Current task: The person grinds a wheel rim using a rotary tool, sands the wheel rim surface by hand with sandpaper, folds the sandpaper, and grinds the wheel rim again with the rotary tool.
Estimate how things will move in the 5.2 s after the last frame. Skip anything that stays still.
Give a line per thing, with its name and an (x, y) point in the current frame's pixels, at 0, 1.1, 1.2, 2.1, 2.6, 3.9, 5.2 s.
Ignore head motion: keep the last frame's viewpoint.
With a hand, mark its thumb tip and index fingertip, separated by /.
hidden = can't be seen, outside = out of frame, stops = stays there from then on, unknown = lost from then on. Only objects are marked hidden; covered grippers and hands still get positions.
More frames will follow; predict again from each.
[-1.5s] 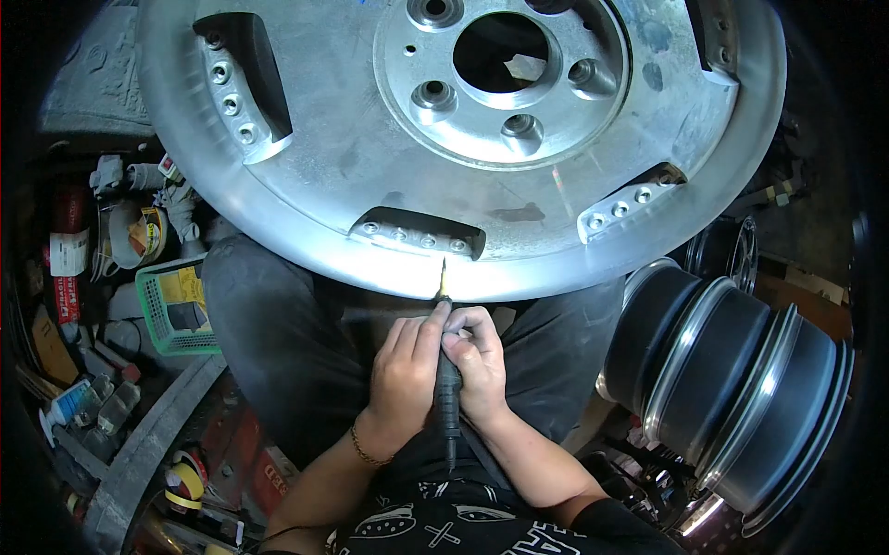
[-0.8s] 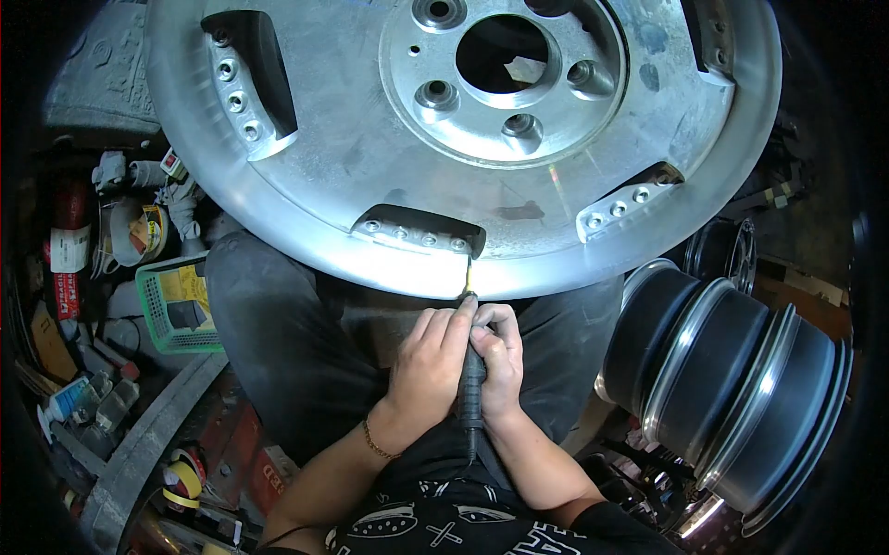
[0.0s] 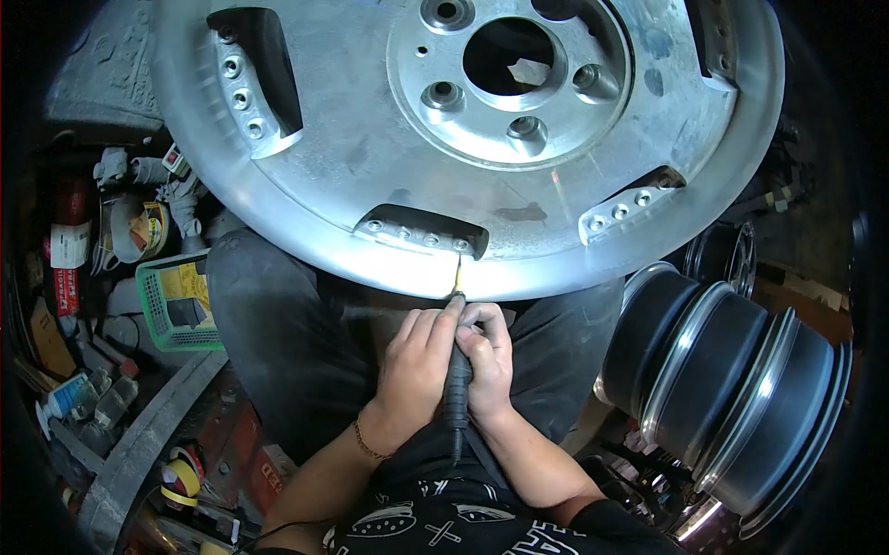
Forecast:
black rotary tool: (457, 357) (418, 364) (406, 370) (436, 371) (438, 355) (434, 354) (399, 349)
left hand: (454, 340)/(457, 296) (430, 344)/(423, 298) (436, 358)/(420, 307) (426, 367)/(422, 329) (438, 345)/(428, 312) (425, 334)/(428, 302) (391, 330)/(388, 296)
right hand: (460, 328)/(462, 321) (437, 343)/(425, 322) (444, 384)/(421, 328) (403, 382)/(420, 334) (418, 350)/(431, 313) (412, 347)/(419, 312) (381, 345)/(385, 304)

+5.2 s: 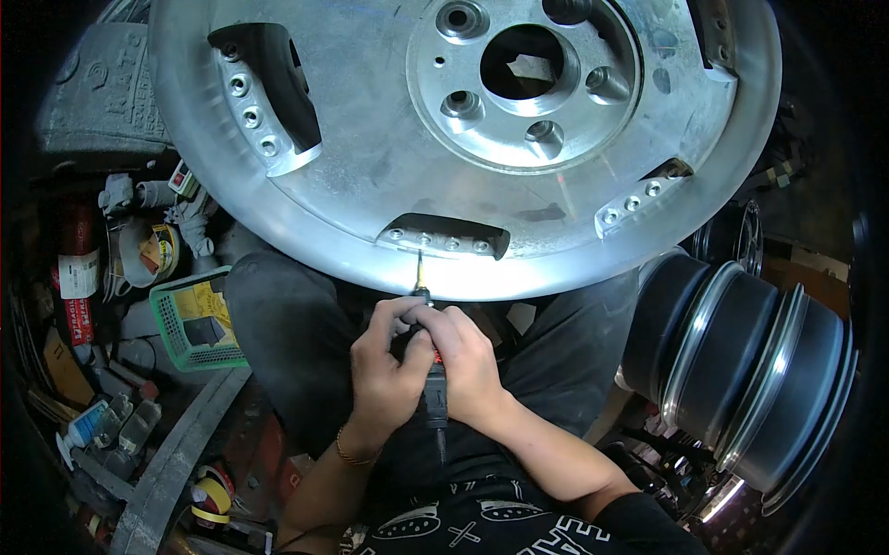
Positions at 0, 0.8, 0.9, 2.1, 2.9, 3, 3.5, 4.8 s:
black rotary tool: (431, 354) (415, 353) (405, 353) (409, 354) (419, 356) (424, 358) (435, 359) (469, 361)
left hand: (422, 336)/(416, 303) (407, 332)/(408, 305) (398, 331)/(400, 304) (402, 335)/(401, 308) (412, 337)/(412, 310) (415, 337)/(414, 310) (425, 338)/(424, 312) (464, 340)/(465, 313)
right hand: (413, 351)/(415, 311) (403, 355)/(400, 309) (397, 354)/(393, 308) (399, 358)/(395, 315) (407, 359)/(405, 314) (412, 357)/(409, 313) (422, 359)/(419, 316) (450, 357)/(454, 317)

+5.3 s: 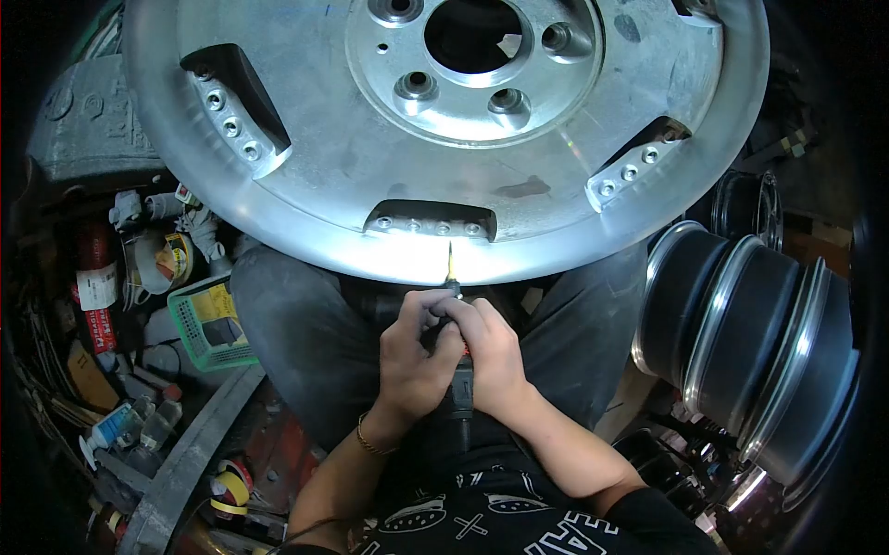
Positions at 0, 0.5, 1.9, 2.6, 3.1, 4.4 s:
left hand: (454, 327)/(449, 297) (448, 329)/(441, 297) (453, 318)/(449, 288) (458, 333)/(449, 291) (494, 460)/(434, 386) (442, 290)/(439, 301)

